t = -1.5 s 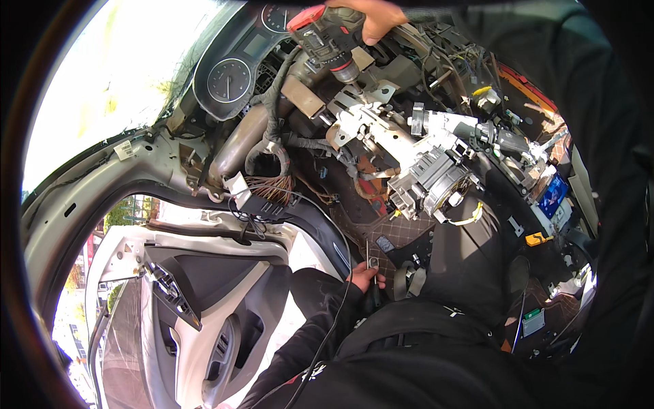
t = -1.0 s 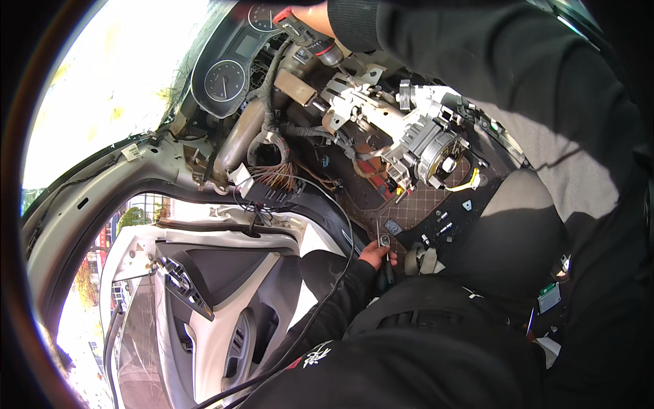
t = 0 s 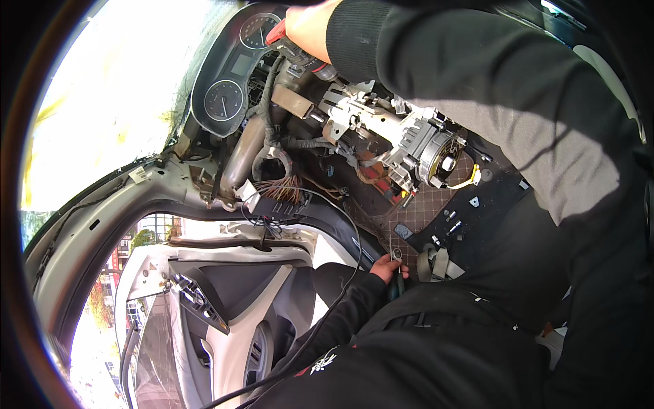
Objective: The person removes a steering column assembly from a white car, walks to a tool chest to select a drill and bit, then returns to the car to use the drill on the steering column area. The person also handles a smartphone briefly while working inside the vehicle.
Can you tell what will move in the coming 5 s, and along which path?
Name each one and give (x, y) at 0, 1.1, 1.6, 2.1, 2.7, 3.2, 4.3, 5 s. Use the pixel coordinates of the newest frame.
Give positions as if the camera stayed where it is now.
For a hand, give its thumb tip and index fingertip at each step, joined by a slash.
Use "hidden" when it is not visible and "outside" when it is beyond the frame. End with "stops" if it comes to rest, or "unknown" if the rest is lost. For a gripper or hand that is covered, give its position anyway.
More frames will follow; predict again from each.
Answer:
red and black cordless drill: (298, 55) (291, 59) (284, 63) (302, 71) (306, 62) (324, 37) (320, 47) (323, 46)
ratchet wrench with dark handle: (396, 272) (409, 236) stops
left hand: (399, 256)/(400, 255) (394, 222)/(390, 213) (228, 61)/(240, 44) (284, 22)/(300, 15) (275, 22)/(294, 16) (336, 135)/(327, 124) (345, 141)/(340, 133) (340, 139)/(338, 133)
right hand: (308, 44)/(305, 32) (310, 53)/(302, 31) (311, 63)/(301, 37) (312, 51)/(307, 28) (328, 51)/(319, 33) (360, 29)/(363, 19) (352, 25)/(356, 18) (353, 20)/(356, 13)

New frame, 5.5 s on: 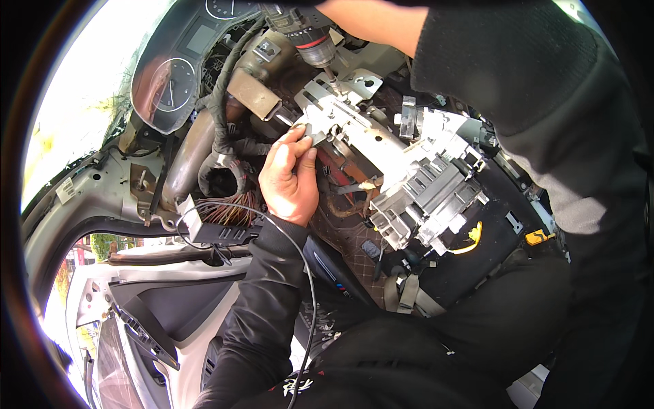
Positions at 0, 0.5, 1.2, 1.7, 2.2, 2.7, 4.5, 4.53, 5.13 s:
red and black cordless drill: (300, 26) (278, 28) (290, 16) (589, 46) (562, 219) (508, 225) (508, 237) stops
left hand: (310, 150)/(308, 144) (310, 152)/(307, 144) (313, 147)/(306, 141) (316, 140)/(307, 139) (315, 147)/(311, 143) (323, 145)/(305, 133) (337, 220)/(332, 210) (349, 238)/(347, 230) (391, 254)/(385, 245)
right hand: outside outside (347, 1)/outside (598, 97)/(603, 65) (558, 242)/(558, 231) (507, 243)/(512, 246) (493, 94)/(491, 90) (515, 101)/(511, 96) (525, 214)/(533, 214)

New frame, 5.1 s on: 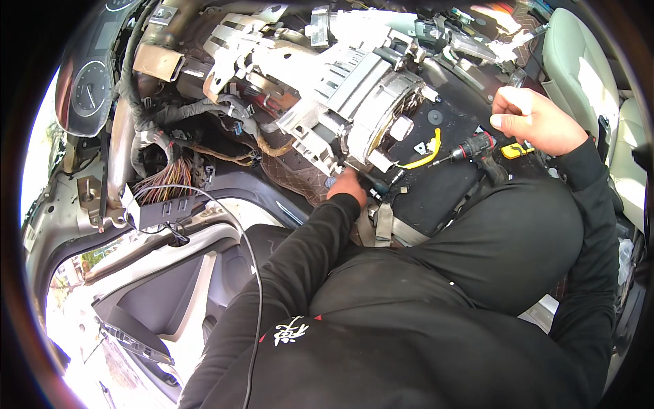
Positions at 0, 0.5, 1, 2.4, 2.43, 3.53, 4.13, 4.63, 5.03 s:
ratchet wrench with dark handle: (343, 199) (342, 200) (335, 212) (365, 223) (366, 219) (267, 4) outside stops
left hand: (358, 187)/(350, 178) (348, 195)/(346, 199) (338, 201)/(339, 196) (397, 244)/(369, 223) (394, 239)/(367, 219) (228, 1)/outside (236, 6)/outside outside (251, 4)/(246, 3)
right hand: (496, 122)/(506, 123) (453, 155)/(438, 139) (434, 172)/(426, 169) (390, 213)/(413, 216) (388, 211)/(416, 215) (262, 4)/outside outside outside outside

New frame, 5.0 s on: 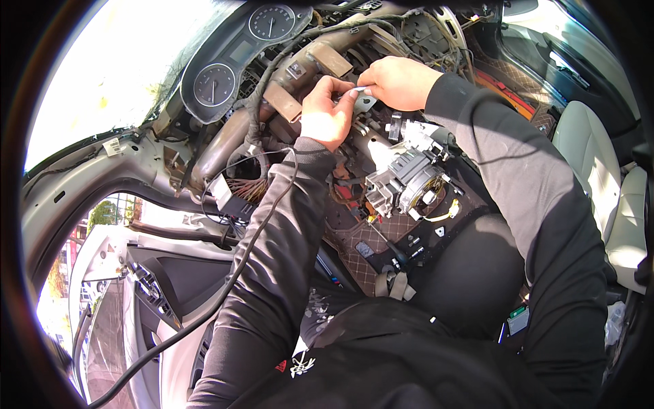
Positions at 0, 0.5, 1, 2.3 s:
left hand: (353, 92)/(349, 89) (346, 81)/(360, 91) (341, 83)/(356, 88) (343, 87)/(356, 95)
right hand: (367, 92)/(366, 87) (364, 103)/(379, 97) (361, 102)/(376, 101) (363, 93)/(374, 83)

